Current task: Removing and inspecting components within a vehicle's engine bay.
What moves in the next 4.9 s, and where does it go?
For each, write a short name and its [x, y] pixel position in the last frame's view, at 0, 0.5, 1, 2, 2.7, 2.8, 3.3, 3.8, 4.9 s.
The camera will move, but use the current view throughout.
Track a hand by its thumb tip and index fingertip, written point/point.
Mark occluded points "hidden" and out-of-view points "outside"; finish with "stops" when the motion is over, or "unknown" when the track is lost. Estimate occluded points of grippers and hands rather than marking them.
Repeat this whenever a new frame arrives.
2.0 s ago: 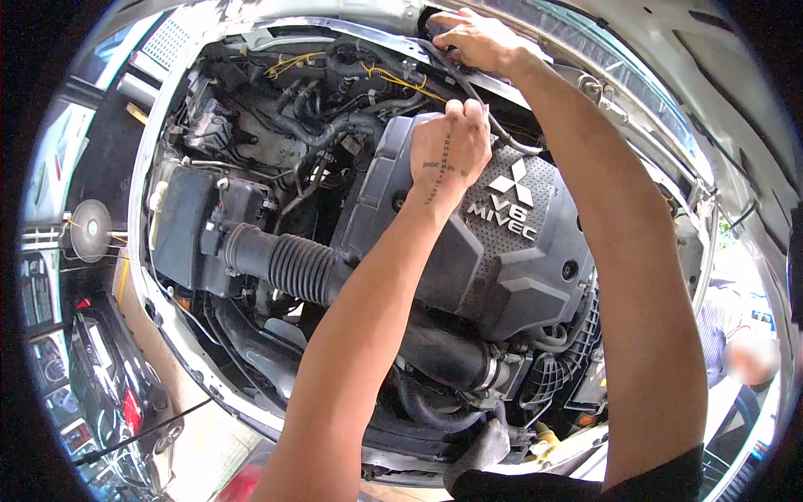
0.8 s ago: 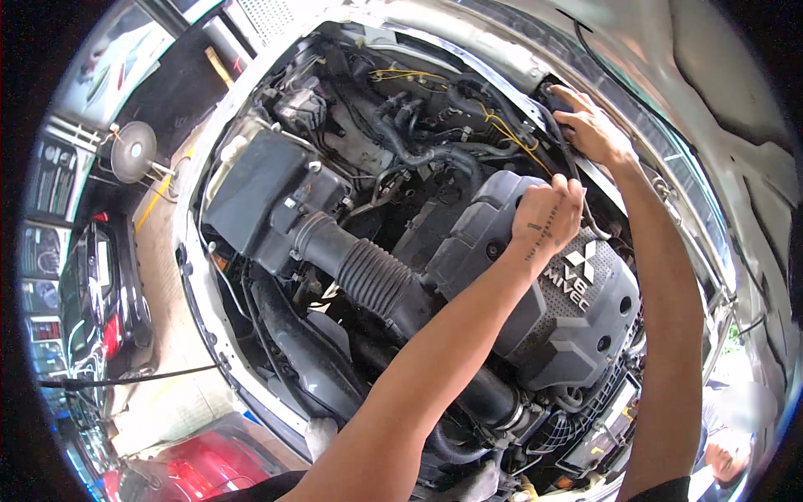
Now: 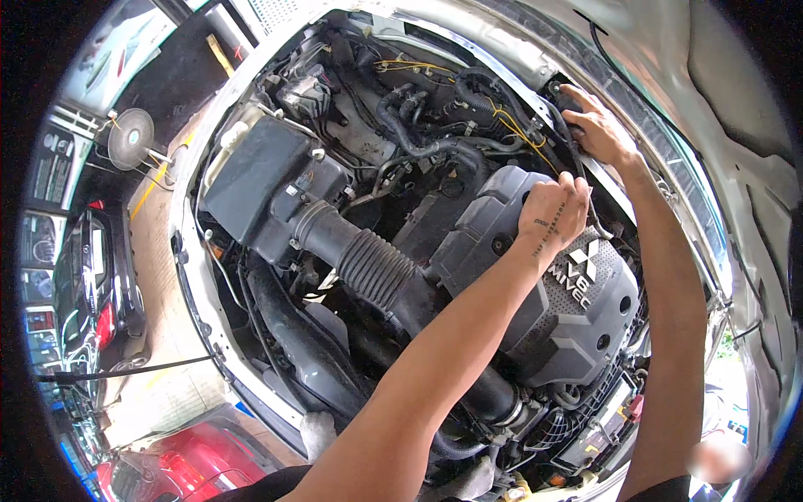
right hand: [578, 131]/[561, 113] [577, 130]/[559, 113] [574, 127]/[558, 111] [571, 129]/[564, 117] [569, 126]/[564, 115] [570, 124]/[566, 112] [572, 124]/[560, 116] [571, 121]/[562, 100] [574, 120]/[563, 91]

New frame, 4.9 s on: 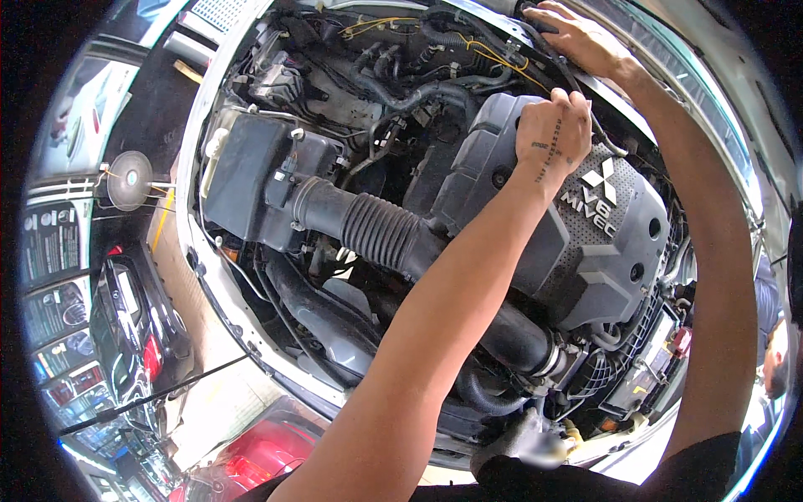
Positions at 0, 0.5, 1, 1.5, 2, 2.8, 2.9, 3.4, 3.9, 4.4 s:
left hand: [589, 105]/[569, 111] [583, 106]/[564, 112] [573, 106]/[556, 111] [517, 65]/[517, 67] outside/[498, 0] [484, 6]/[473, 9] [503, 13]/[488, 12] [506, 1]/[491, 5] outside/[478, 1] [488, 4]/[480, 2]
right hand: [549, 36]/[529, 8] [542, 35]/[525, 13] [562, 56]/[550, 38] [592, 73]/[611, 51] [592, 75]/[610, 50] unknown

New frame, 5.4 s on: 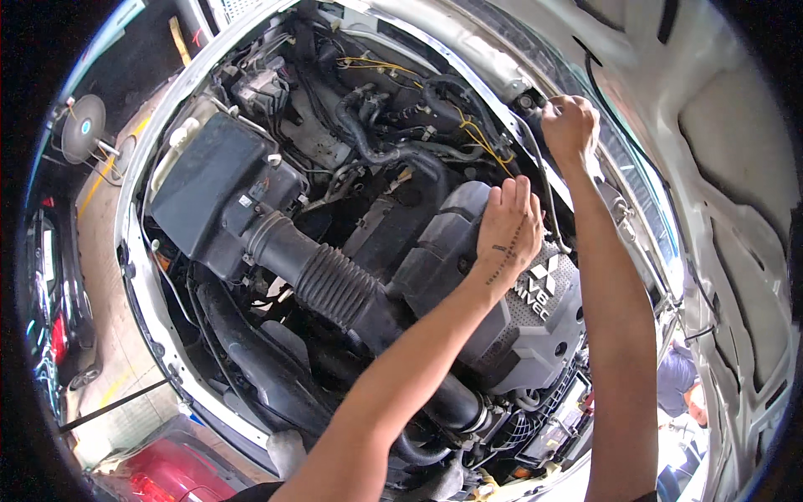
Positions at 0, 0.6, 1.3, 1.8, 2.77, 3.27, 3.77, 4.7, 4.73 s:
left hand: [540, 213]/[524, 202] [541, 217]/[535, 196] [540, 217]/[532, 194] [541, 217]/[533, 201] [539, 213]/[531, 198] [523, 219]/[523, 198] [520, 206]/[526, 192] [599, 342]/[602, 339] [601, 341]/[603, 337]
right hand: [549, 107]/[557, 99] [542, 96]/[553, 93] [542, 93]/[551, 89] [541, 91]/[548, 88] [537, 89]/[546, 85] [516, 73]/[526, 65] [536, 127]/[544, 118] [591, 368]/[601, 362] [594, 366]/[601, 362]

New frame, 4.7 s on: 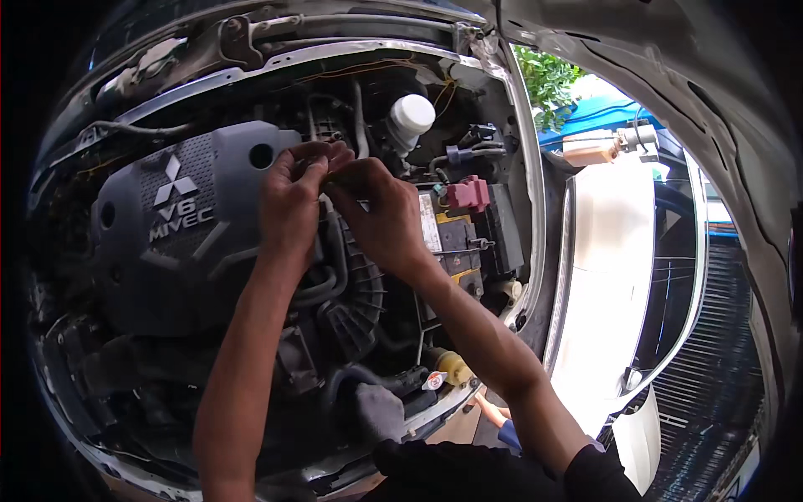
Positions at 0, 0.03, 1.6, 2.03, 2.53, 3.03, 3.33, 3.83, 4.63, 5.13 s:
small dark metal part: [330, 177] [335, 172] hidden hidden hidden hidden [552, 166] [554, 134] [495, 37] [485, 33]
left hand: [320, 154]/[329, 145] [324, 149]/[332, 140] [269, 118]/[263, 107] [275, 116]/[271, 106] [280, 135]/[280, 129] [286, 120]/[283, 106] [372, 64]/[373, 34] [359, 19]/outside [346, 18]/[346, 2] [345, 18]/[344, 4]
right hand: [338, 190]/[346, 171] [345, 183]/[353, 167] [534, 167]/[530, 174] [560, 168]/[557, 170] [558, 153]/[560, 148] unknown

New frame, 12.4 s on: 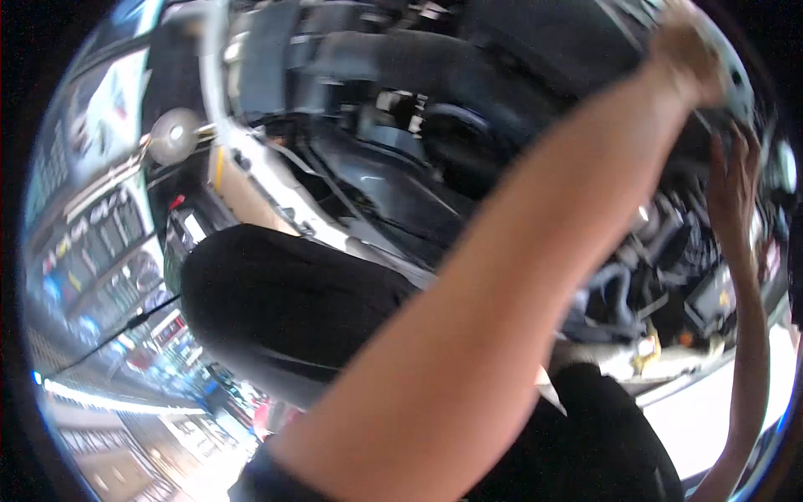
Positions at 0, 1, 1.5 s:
left hand: [720, 83]/[711, 56] [633, 1]/outside [655, 2]/outside
right hand: [715, 153]/[710, 119] [714, 128]/[719, 111] [708, 102]/[732, 119]

